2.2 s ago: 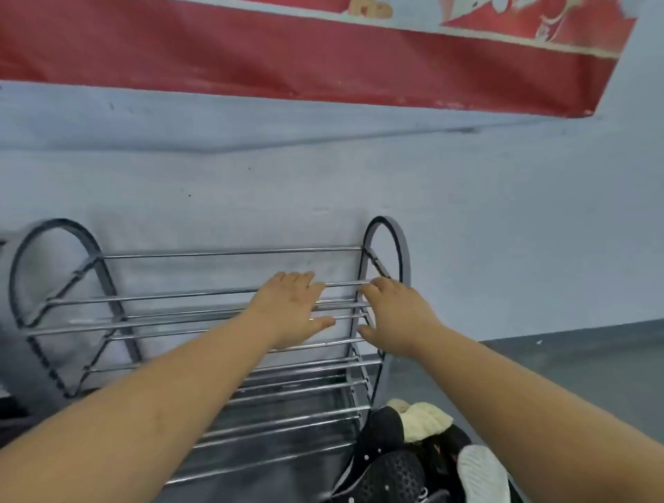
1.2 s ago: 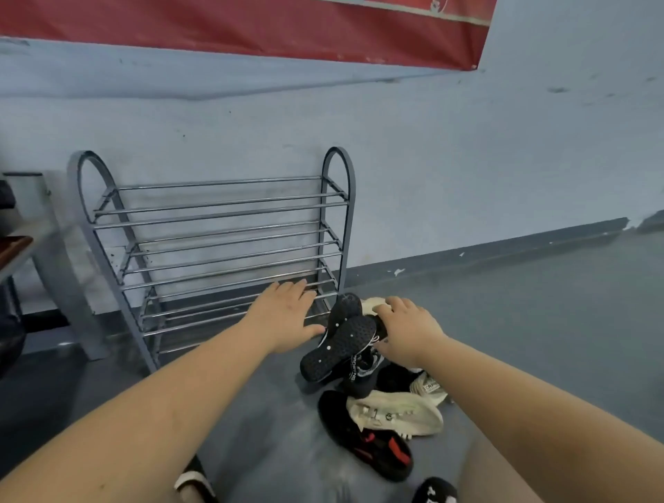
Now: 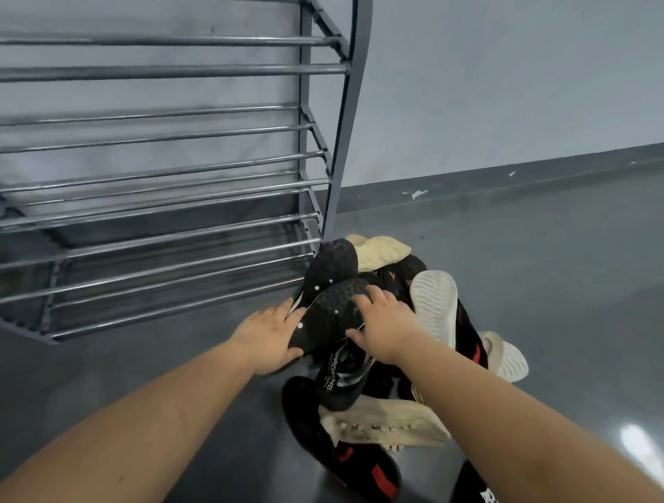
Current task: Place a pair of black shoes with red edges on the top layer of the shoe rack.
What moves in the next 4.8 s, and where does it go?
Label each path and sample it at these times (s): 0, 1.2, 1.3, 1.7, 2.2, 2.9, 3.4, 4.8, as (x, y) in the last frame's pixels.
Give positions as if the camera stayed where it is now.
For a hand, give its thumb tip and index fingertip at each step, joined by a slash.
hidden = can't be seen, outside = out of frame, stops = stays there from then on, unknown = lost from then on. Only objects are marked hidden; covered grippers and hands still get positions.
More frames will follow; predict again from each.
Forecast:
off-white knit sneaker with black sole: (326, 317) (312, 336) (312, 340) (248, 414) (271, 442) (238, 475) (236, 456) (45, 405)
left hand: (304, 345)/(303, 301) (312, 321)/(304, 322) (309, 329)/(301, 329) (250, 417)/(225, 396) (250, 497)/outside outside/(285, 403) (284, 486)/(230, 387) (24, 431)/(60, 428)
right hand: (346, 326)/(354, 291) (327, 300)/(328, 289) (320, 302)/(320, 290) (279, 375)/(295, 348) (234, 497)/(312, 379) (294, 438)/(292, 340) (316, 351)/(288, 346) (20, 435)/(40, 412)

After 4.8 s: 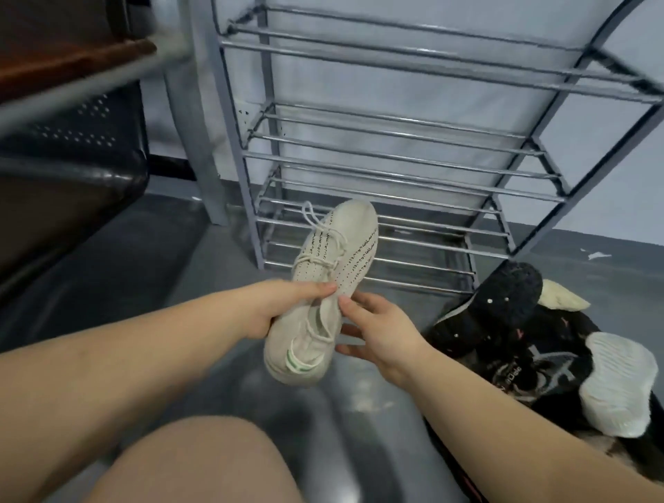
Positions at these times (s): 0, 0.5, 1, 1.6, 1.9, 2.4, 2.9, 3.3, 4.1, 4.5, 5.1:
off-white knit sneaker with black sole: (323, 289) (284, 341) (268, 318) stops
black sneaker with gray pattern: (534, 373) (534, 373) (534, 373) (534, 373) (534, 373) (534, 373) (536, 378) (506, 374) (363, 348) (320, 325) (323, 312)
left hand: (341, 292)/(340, 305) (296, 347)/(293, 345) (278, 333)/(264, 325) (319, 336)/(310, 298) (379, 353)/(377, 314) (476, 381)/(465, 346) (501, 392)/(489, 378) (471, 392)/(467, 372) (348, 383)/(339, 363) (309, 360)/(305, 344) (332, 361)/(328, 322)
right hand: (336, 294)/(331, 290) (296, 342)/(290, 342) (279, 326)/(273, 321) (330, 344)/(337, 318) (401, 359)/(409, 325) (495, 371)/(520, 347) (510, 384)/(562, 380) (481, 378)/(533, 376) (353, 370)/(374, 338) (312, 349)/(332, 314) (345, 378)/(350, 335)

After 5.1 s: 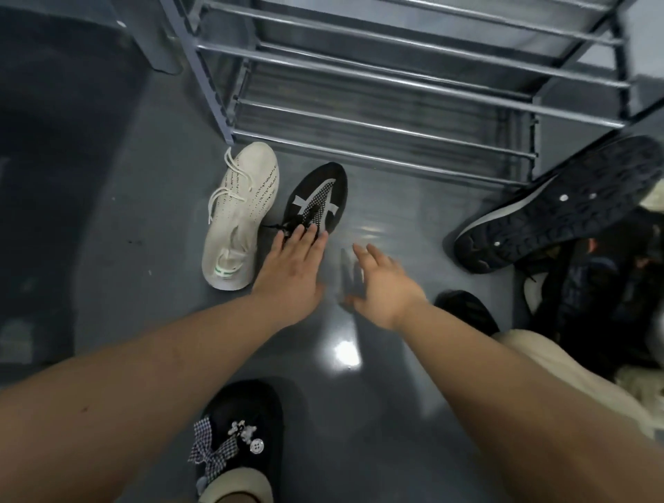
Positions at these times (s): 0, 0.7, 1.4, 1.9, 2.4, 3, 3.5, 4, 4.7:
beige sneaker with yellow stripe: (576, 373) (576, 373) (584, 396) (585, 394) (567, 340) (482, 261) (559, 266) (516, 219) (397, 233)
left hand: (327, 274)/(322, 222) (553, 329)/(595, 267) (559, 378)/(569, 330) (530, 375)/(516, 328) (542, 335)/(522, 291) (475, 251)/(450, 226) (527, 253)/(498, 254) (485, 202)/(461, 223) (363, 234)/(362, 240)
right hand: (343, 295)/(353, 239) (633, 399)/(633, 317) (605, 405)/(603, 367) (615, 385)/(596, 346) (563, 298)/(542, 267) (564, 248)/(544, 276) (618, 167)/(605, 194) (499, 209)/(486, 221) (397, 227)/(397, 242)

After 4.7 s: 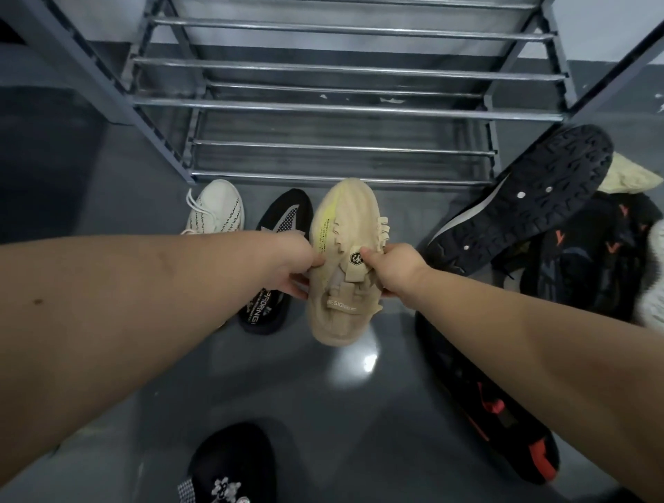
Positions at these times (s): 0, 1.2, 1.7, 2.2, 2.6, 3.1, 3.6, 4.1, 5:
beige sneaker with yellow stripe: (347, 260) (373, 281) stops
black sneaker with green stripes: (522, 199) (522, 199) (538, 204) (545, 204) (555, 235) (532, 232) (511, 220) (429, 245) (404, 294)
left hand: (325, 260)/(325, 266) (488, 256)/(479, 200) (548, 171)/(524, 126) (555, 189)/(555, 168) (593, 212)/(553, 208) (566, 164)/(542, 163) (511, 148)/(504, 157) (434, 165)/(427, 176) (395, 193)/(381, 181)
right hand: (359, 248)/(364, 261) (519, 247)/(533, 184) (571, 187)/(622, 119) (572, 166)/(646, 120) (598, 143)/(599, 145) (583, 165)/(571, 160) (555, 125)/(557, 144) (469, 150)/(468, 165) (423, 221)/(433, 196)

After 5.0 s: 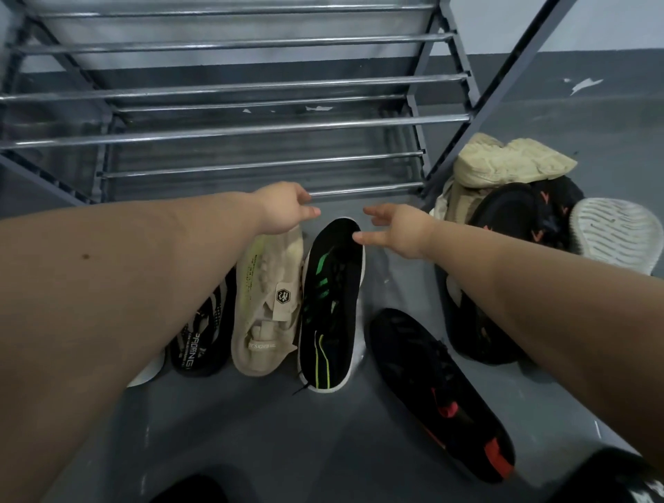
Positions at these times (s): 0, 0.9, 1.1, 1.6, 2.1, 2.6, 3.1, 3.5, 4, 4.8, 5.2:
black shoe with red edges: (441, 394) (441, 394) (441, 394) (447, 376) (416, 301) (394, 301) (403, 309) stops
white sneaker with ribbed white sole: (615, 238) (615, 238) (615, 238) (615, 238) (615, 238) (615, 238) (615, 238) (615, 238) (623, 275) outside outside
left hand: (320, 209)/(308, 196) (392, 330)/(384, 312) (386, 316)/(385, 309) (410, 285)/(419, 285) (403, 230)/(390, 244) (370, 238)/(371, 235) (409, 240)/(411, 207) (490, 257)/(487, 219) (604, 291)/(575, 288) outside unknown
right hand: (349, 236)/(362, 206) (428, 342)/(425, 291) (424, 336)/(423, 297) (426, 305)/(432, 299) (437, 231)/(437, 229) (408, 243)/(415, 239) (426, 257)/(424, 216) (510, 267)/(525, 220) (610, 292)/(639, 295) outside/(662, 360) unknown

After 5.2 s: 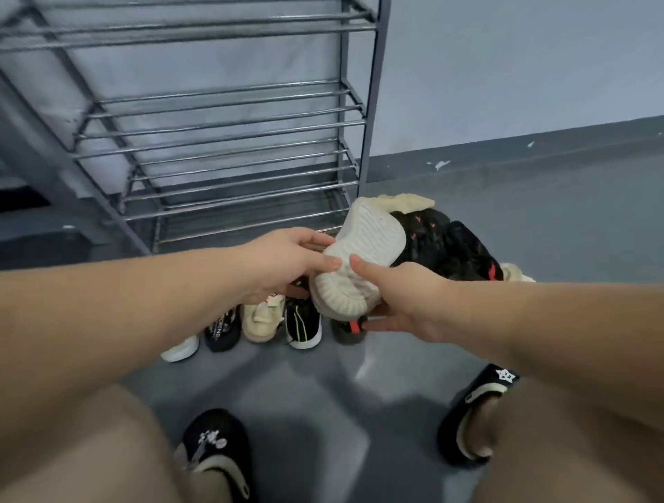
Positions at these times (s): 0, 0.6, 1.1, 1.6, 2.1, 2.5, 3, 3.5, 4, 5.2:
white sneaker with ribbed white sole: (358, 258) (248, 354) (285, 315) (300, 293) (266, 310) (241, 352) (197, 419) (203, 433) (208, 419) (208, 419)
left hand: (341, 265)/(342, 247) (242, 399)/(244, 335) (282, 313)/(277, 316) (286, 321)/(273, 289) (249, 326)/(261, 327) (230, 363)/(237, 369) (186, 434)/(189, 442) (193, 411)/(186, 397) (289, 407)/(287, 364) (391, 310)/(376, 289)
right hand: (346, 257)/(345, 274) (240, 333)/(239, 366) (297, 299)/(281, 331) (295, 305)/(283, 307) (284, 317)/(274, 322) (259, 352)/(254, 360) (211, 416)/(210, 423) (225, 413)/(246, 394) (324, 410)/(330, 366) (411, 314)/(422, 290)

